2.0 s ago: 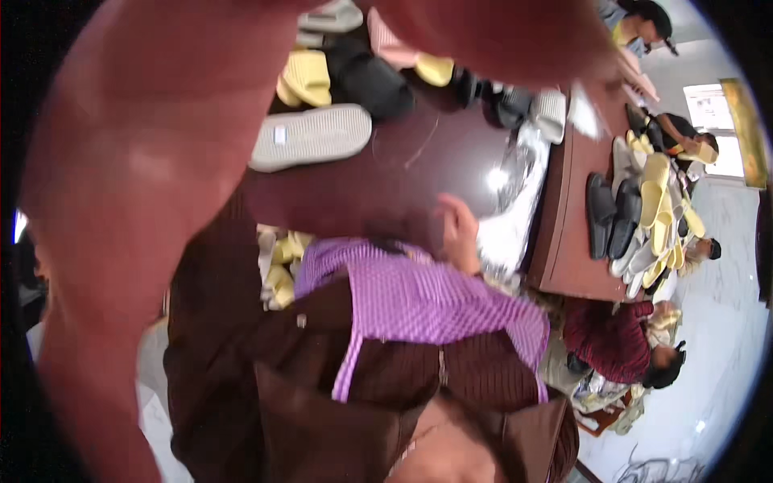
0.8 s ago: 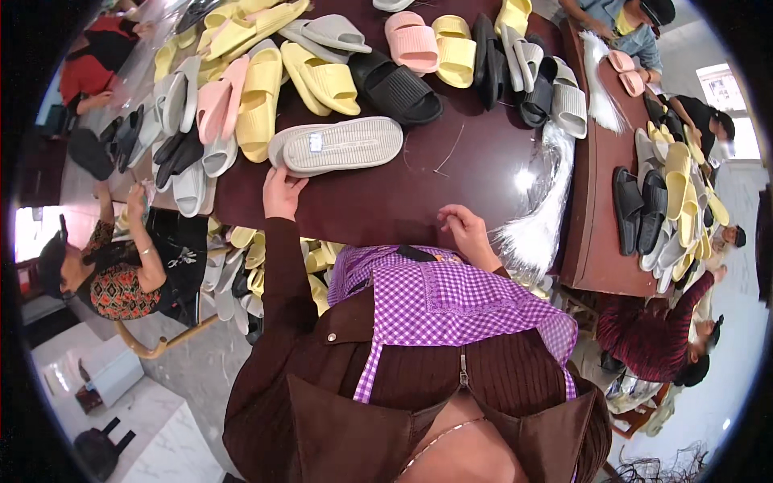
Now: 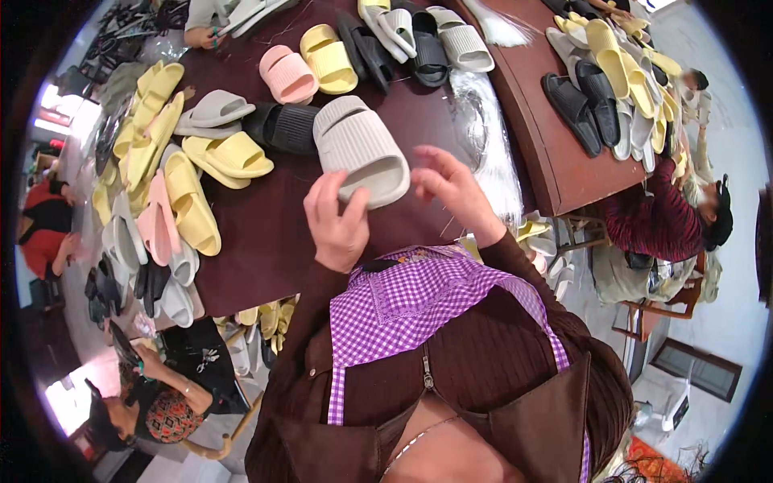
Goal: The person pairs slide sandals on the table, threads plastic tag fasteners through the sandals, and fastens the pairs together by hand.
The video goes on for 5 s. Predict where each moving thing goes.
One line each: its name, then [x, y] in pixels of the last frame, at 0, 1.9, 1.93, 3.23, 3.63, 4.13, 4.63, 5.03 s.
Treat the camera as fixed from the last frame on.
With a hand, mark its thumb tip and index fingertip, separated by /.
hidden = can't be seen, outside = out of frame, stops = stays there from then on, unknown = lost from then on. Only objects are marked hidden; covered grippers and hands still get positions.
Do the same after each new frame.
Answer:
light grey slide sandal: [339, 118] [360, 160] stops
light grey slide sandal: [366, 157] [413, 165] stops
clear plastic tag fastener: hidden hidden hidden [471, 200] [435, 206] [370, 204] [427, 195] [404, 234]
left hand: [357, 202]/[363, 190] [319, 183]/[309, 171] [323, 186]/[313, 175] [459, 207]/[467, 201] [431, 198]/[433, 199] [369, 196]/[372, 198] [391, 213]/[391, 206] [383, 234]/[384, 231]
right hand: [423, 170]/[415, 158] [457, 180]/[452, 175] [458, 193]/[453, 188] [483, 195]/[479, 191] [477, 189]/[482, 172] [469, 177]/[471, 168] [473, 162]/[465, 179] [417, 202]/[422, 216]

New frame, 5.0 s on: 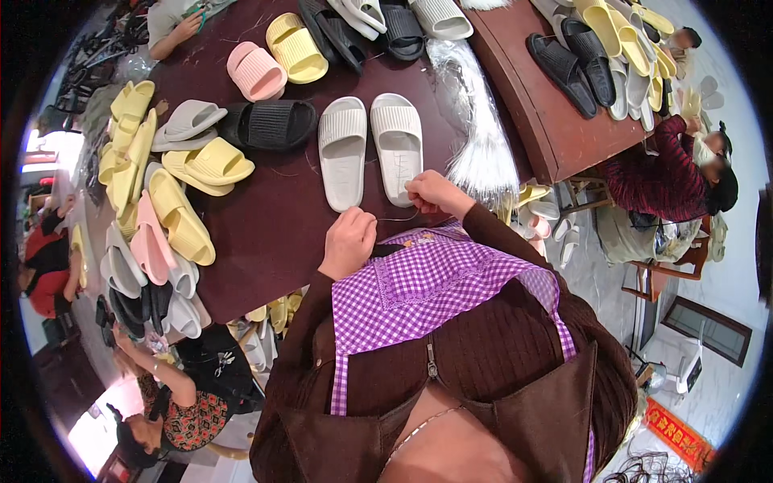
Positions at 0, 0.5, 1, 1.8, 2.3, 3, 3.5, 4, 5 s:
light grey slide sandal: [343, 152] [343, 152] [343, 152] [343, 152] [343, 152] [349, 188] stops
light grey slide sandal: [397, 147] [397, 147] [397, 147] [397, 147] [397, 147] [385, 170] [383, 177] [386, 173] [390, 181]
clear plastic tag fastener: [396, 219] [387, 163] [385, 156] [374, 153] [364, 132] [350, 128] [348, 138] [353, 143] [350, 151]
left hand: [374, 222]/[373, 219] [376, 168]/[373, 168] [369, 160]/[367, 159] [367, 161]/[366, 158] [367, 162]/[367, 151] [341, 138]/[346, 138] [339, 142]/[343, 143] [343, 146]/[348, 146] [343, 149]/[347, 150]
right hand: [407, 183]/[413, 197] [398, 145]/[400, 151] [421, 102]/[426, 105] [375, 95]/[377, 94] [357, 109]/[356, 109] [362, 120]/[360, 120] [359, 135]/[355, 136] [362, 138]/[359, 135] [359, 147]/[354, 140]

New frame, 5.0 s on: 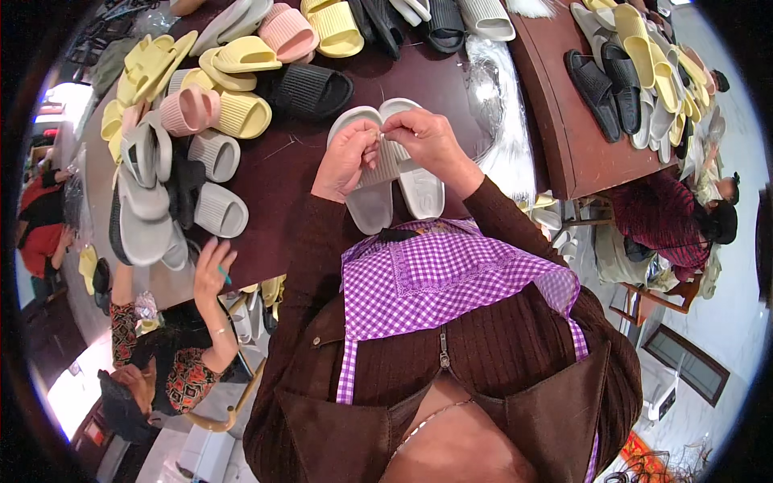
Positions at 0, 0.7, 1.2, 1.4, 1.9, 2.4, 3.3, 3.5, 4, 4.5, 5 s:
light grey slide sandal: [367, 176] [368, 177] [362, 176] [360, 177] [361, 176] [361, 177] [361, 182] [361, 181] [363, 182] [348, 176] [392, 158]
light grey slide sandal: [417, 173] [418, 176] [408, 164] [407, 166] [409, 169] [409, 169] [405, 176] [406, 176] [402, 174] [396, 151] [443, 130]
left hand: [374, 132]/[377, 134] [376, 133]/[380, 136] [358, 130]/[360, 134] [356, 131]/[358, 134] [360, 132]/[360, 134] [359, 131]/[360, 133] [362, 129]/[364, 127] [364, 130]/[363, 125] [358, 126]/[359, 126] [319, 140]/[311, 132] [340, 150]/[342, 147]
right hand: [391, 133]/[387, 125] [391, 135]/[388, 129] [405, 135]/[402, 127] [399, 133]/[396, 124] [377, 126]/[376, 121] [374, 132]/[373, 131] [377, 130]/[377, 129] [378, 130]/[379, 129] [387, 132]/[386, 128] [373, 179]/[385, 168] [404, 145]/[414, 146]

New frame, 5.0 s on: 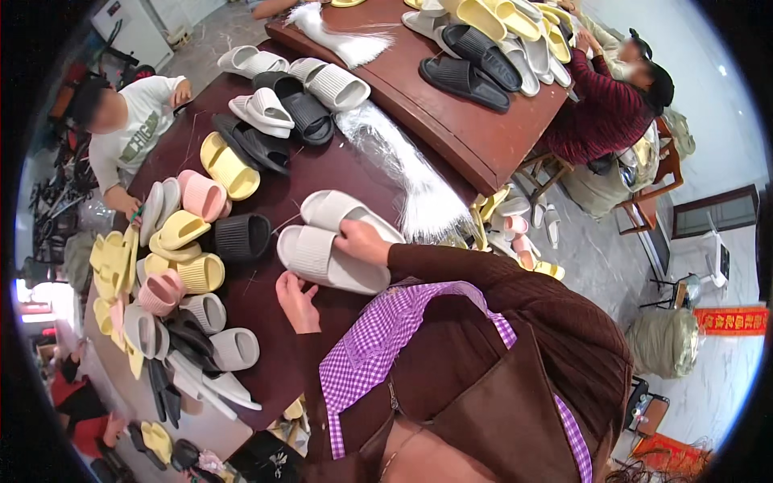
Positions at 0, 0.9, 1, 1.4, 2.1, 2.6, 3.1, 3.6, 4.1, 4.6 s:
light grey slide sandal: [329, 260] [485, 109] stops
light grey slide sandal: [348, 216] [504, 99] stops
black slide sandal: [242, 237] [242, 237] [243, 236] [312, 234] [328, 235] [333, 227] [342, 230] [389, 195] [340, 219] [340, 219]
black slide sandal: hidden [213, 243] [214, 242] [264, 248] [283, 260] [278, 254] [279, 254] [275, 281] [301, 243] [301, 243]
left hand: [290, 274]/[291, 270] [237, 257]/[228, 257] [232, 246]/[221, 247] [297, 242]/[290, 238] [268, 282]/[275, 278] [255, 279]/[263, 279] [258, 279]/[264, 280] [227, 290]/[216, 284] [272, 284]/[272, 280] [299, 281]/[300, 276]
right hand: [335, 241]/[344, 236] [434, 144]/[429, 136] [398, 180]/[392, 173] [353, 238]/[349, 234] [358, 222]/[357, 224] [367, 215]/[367, 216] [386, 212]/[385, 211] [423, 154]/[413, 144] [402, 199]/[400, 198] [412, 207]/[405, 206]

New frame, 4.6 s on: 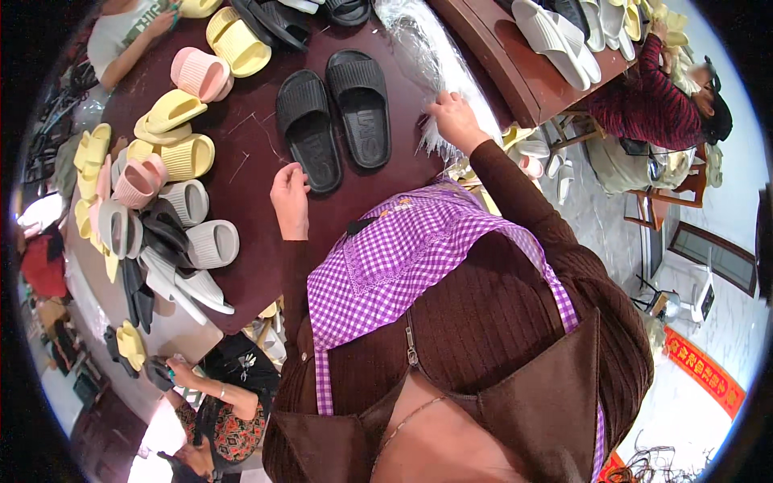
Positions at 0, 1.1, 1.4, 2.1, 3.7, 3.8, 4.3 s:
clear plastic tag fastener: hidden [446, 162] [447, 172] [439, 157] [357, 140] [362, 139] [364, 132]
left hand: [296, 170]/[298, 164] [313, 172]/[317, 169] [337, 168]/[340, 160] [428, 148]/[434, 141] [339, 170]/[336, 164] [336, 176]/[332, 167] [371, 171]/[368, 170]
right hand: [440, 114]/[433, 111] [453, 165]/[459, 170] [456, 186]/[461, 186] [454, 173]/[453, 179] [371, 106]/[376, 117] [387, 97]/[393, 109] [373, 118]/[380, 127]

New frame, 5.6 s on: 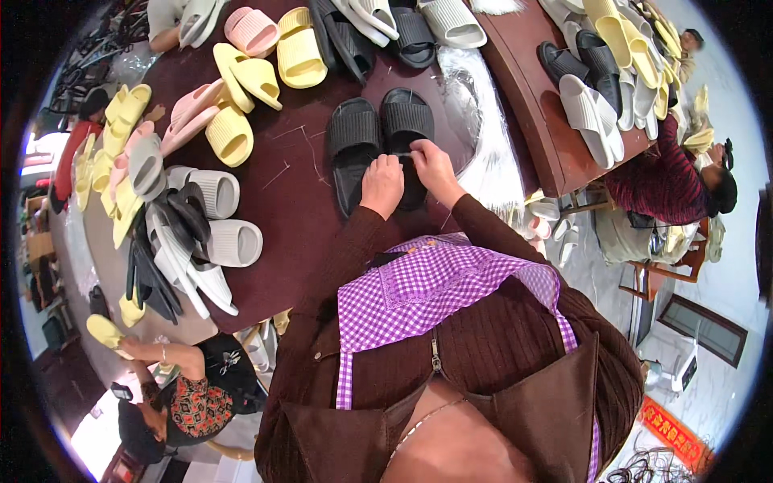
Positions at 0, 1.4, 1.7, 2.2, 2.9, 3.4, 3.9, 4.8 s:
black slide sandal: [407, 135] [407, 135] [407, 135] [407, 135] [407, 193] stops
black slide sandal: [354, 151] [354, 151] [354, 151] [354, 151] [364, 201] stops
clear plastic tag fastener: [405, 156] [374, 131] [380, 132] [370, 126] [374, 134] [377, 148] [376, 152] [379, 154]
left hand: [400, 168]/[394, 166] [387, 162]/[382, 162] [385, 163]/[383, 157] [371, 131]/[372, 121] [364, 144]/[369, 142] [367, 148]/[373, 147] [366, 149]/[374, 149] [376, 155]/[380, 158]
right hand: [415, 149]/[415, 144] [372, 106]/[368, 105] [378, 102]/[377, 101] [378, 125]/[377, 122] [387, 137]/[385, 133] [388, 145]/[388, 139] [390, 151]/[389, 149] [389, 150]/[387, 148]

